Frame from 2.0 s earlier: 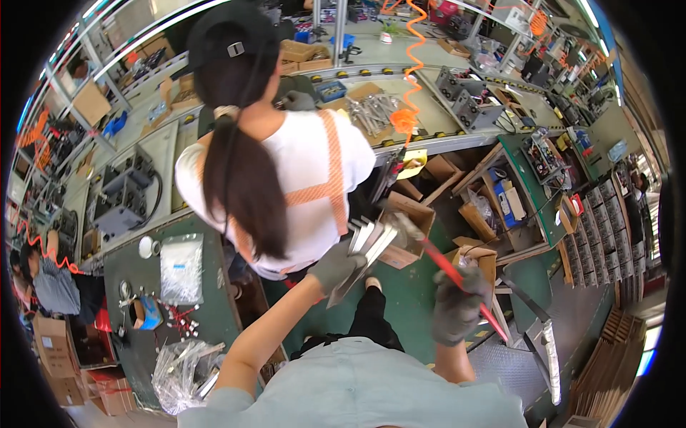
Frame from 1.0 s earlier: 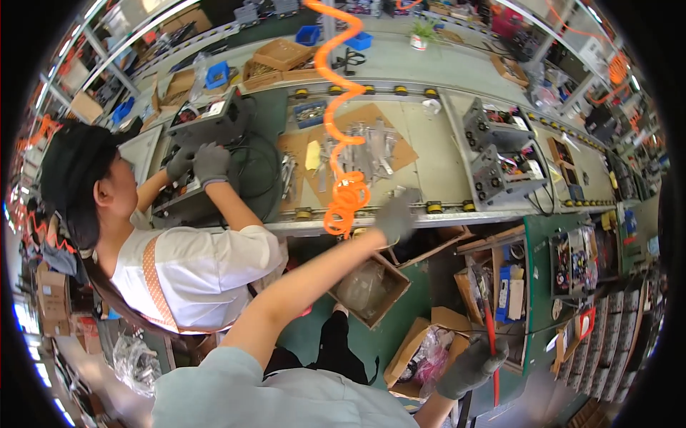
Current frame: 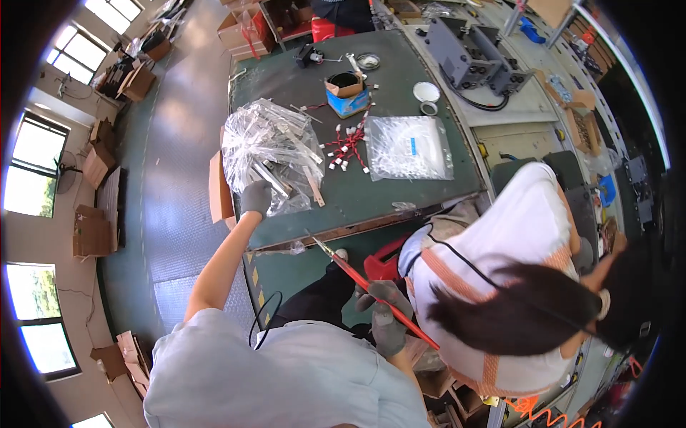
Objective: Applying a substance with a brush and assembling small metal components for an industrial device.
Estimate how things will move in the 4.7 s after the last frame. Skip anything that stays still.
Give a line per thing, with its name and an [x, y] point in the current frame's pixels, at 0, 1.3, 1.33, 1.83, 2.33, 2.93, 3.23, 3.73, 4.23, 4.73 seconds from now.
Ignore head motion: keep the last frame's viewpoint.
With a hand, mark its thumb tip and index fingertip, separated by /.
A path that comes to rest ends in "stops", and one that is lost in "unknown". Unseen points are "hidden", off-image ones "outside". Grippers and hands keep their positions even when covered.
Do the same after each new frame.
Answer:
red-handled brush: [375, 292] [344, 169] [343, 171] [330, 197] [331, 201] [330, 201] [330, 200] [308, 179] [284, 207] [317, 218]
bunch of bent metal strips: hidden [279, 199] [279, 199] [279, 199] [279, 199] [277, 199] [278, 205] [262, 204] [253, 203] [294, 198]
left hand: [268, 190]/[270, 187] [268, 196]/[272, 178] [268, 196]/[271, 179] [262, 210]/[271, 201] [273, 191]/[280, 179] [283, 208]/[282, 202] [285, 211]/[281, 204] [262, 201]/[263, 198] [230, 180]/[242, 180] [283, 197]/[296, 193]
right hand: [384, 310]/[370, 289] [352, 167]/[344, 169] [351, 169]/[343, 171] [336, 195]/[331, 196] [335, 201]/[332, 198] [336, 200]/[332, 200] [335, 199]/[331, 197] [298, 187]/[298, 182] [272, 207]/[270, 211] [302, 223]/[307, 216]

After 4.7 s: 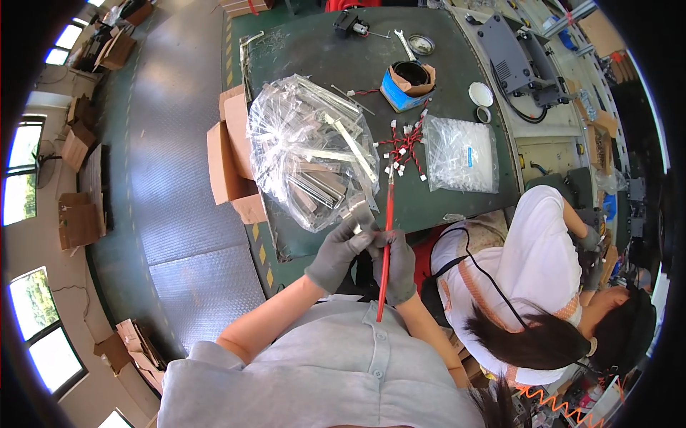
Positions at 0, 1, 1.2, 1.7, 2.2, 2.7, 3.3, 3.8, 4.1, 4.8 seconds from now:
red-handled brush: [387, 244] [425, 199] [431, 205] [430, 205] [432, 187] [424, 181] [443, 165] [459, 136] [459, 62] [407, 22]
bunch of bent metal strips: [362, 223] [373, 211] [380, 221] [381, 223] [391, 213] [405, 222] [394, 200] [369, 180] [353, 173] [329, 166]
left hand: [368, 237]/[376, 226] [382, 234]/[387, 219] [381, 245]/[388, 226] [380, 244]/[391, 229] [388, 236]/[398, 218] [402, 240]/[412, 228] [387, 226]/[399, 211] [374, 197]/[385, 183] [362, 181]/[371, 176] [334, 177]/[340, 163]
right hand: [368, 247]/[378, 243] [396, 191]/[413, 184] [403, 205]/[418, 195] [403, 207]/[411, 196] [407, 196]/[407, 179] [392, 205]/[397, 183] [418, 170]/[416, 157] [448, 126]/[435, 125] [445, 51]/[447, 58] [397, 24]/[410, 27]

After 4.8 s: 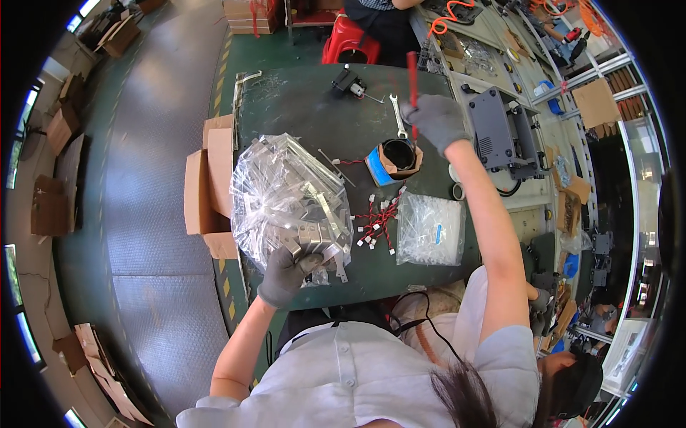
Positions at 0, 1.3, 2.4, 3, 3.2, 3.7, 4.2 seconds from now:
red-handled brush: [414, 105] [463, 234] [431, 239] [433, 240] [430, 228] [418, 226] [475, 328]
bunch of bent metal strips: [314, 245] [315, 273] [331, 300] [337, 310] [338, 309] [341, 314] [338, 358]
left hand: [318, 260]/[324, 246] [310, 302]/[322, 280] [321, 328]/[336, 309] [329, 334]/[346, 320] [331, 331]/[346, 317] [333, 335]/[338, 324] [320, 376]/[333, 369]
right hand: [404, 106]/[415, 109] [477, 209]/[460, 222] [435, 216]/[419, 232] [434, 216]/[419, 230] [423, 210]/[410, 224] [413, 204]/[397, 221] [496, 316]/[473, 312]

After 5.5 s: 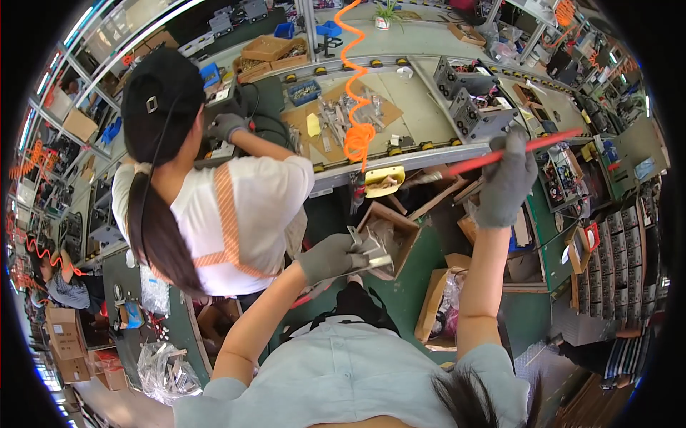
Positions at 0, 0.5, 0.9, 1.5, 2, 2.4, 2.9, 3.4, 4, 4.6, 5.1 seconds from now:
red-handled brush: [493, 157] [518, 263] [505, 242] [294, 132] [129, 308] [125, 321] [122, 324] [131, 329] [128, 329] [137, 354] [190, 371]
bunch of bent metal strips: [371, 249] [382, 123] [346, 126] hidden hidden hidden hidden hidden hidden hidden hidden
bunch of bent metal strips: hidden hidden hidden hidden hidden hidden [189, 371] [188, 367] [176, 364] [193, 383] [206, 400]
left hand: [368, 262]/[369, 258] [389, 124]/[384, 129] [396, 116]/[383, 116] [223, 342]/[224, 340] [184, 382]/[182, 379] [194, 379]/[190, 375] [191, 376]/[188, 372] [191, 368]/[189, 362] [180, 364]/[173, 358] [182, 378]/[183, 373] [197, 399]/[197, 395]
right hand: [514, 135]/[501, 143] [533, 257]/[528, 251] [528, 232]/[517, 242] [326, 136]/[296, 142] [123, 302]/[120, 307] [114, 306]/[118, 312] [108, 309]/[115, 314] [117, 316]/[125, 320] [115, 316]/[124, 321] [136, 355]/[137, 353] [191, 376]/[190, 374]

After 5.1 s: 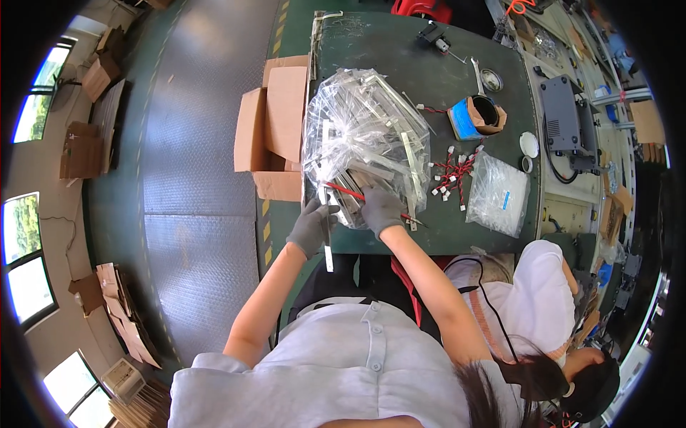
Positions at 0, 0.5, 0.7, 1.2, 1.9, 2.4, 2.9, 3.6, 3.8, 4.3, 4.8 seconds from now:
red-handled brush: [373, 202] [375, 189] [384, 186] [379, 174] [374, 179] [414, 216] [450, 241] [440, 186] [466, 174] [492, 184] [513, 182]
bunch of bent metal strips: [327, 230] [333, 233] [330, 226] [362, 188] [380, 244] [338, 228] [413, 226] [422, 178] [433, 179] [454, 180] [460, 159]
left hand: [326, 209]/[330, 202] [333, 220]/[347, 218] [333, 220]/[345, 213] [357, 206]/[359, 194] [360, 251]/[366, 239] [339, 243]/[346, 241] [401, 220]/[415, 212] [422, 181]/[428, 176] [425, 179]/[428, 171] [457, 188]/[459, 181] [449, 180]/[446, 163]
right hand: [364, 202]/[365, 193] [346, 183]/[357, 175] [356, 186]/[363, 179] [361, 180]/[367, 172] [353, 174]/[362, 172] [400, 227]/[402, 222] [426, 235]/[425, 219] [434, 188]/[441, 181] [441, 169]/[442, 170] [479, 161]/[475, 165] [502, 152]/[495, 152]

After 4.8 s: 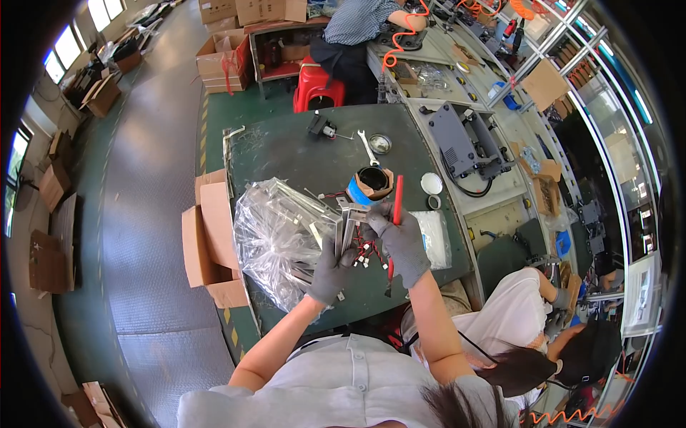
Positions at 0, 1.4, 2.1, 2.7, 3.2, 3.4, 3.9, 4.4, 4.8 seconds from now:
red-handled brush: [394, 233] [404, 257] [408, 265] [399, 214] [407, 233] [420, 231] [402, 213] [408, 241] [408, 247]
bunch of bent metal strips: [348, 233] [365, 257] [364, 257] [364, 251] [369, 254] [374, 254] [369, 252] [367, 225] [372, 230]
left hand: [350, 251]/[344, 239] [360, 285]/[366, 266] [356, 288]/[350, 262] [355, 278]/[353, 256] [360, 281]/[362, 266] [361, 282]/[364, 261] [364, 274]/[362, 255] [362, 247]/[361, 230] [367, 251]/[372, 227]
right hand: [375, 214]/[372, 216] [391, 241]/[376, 236] [394, 249]/[380, 240] [375, 225]/[368, 216] [386, 246]/[379, 239] [394, 232]/[384, 229] [386, 225]/[385, 221] [377, 234]/[379, 244] [388, 233]/[382, 246]

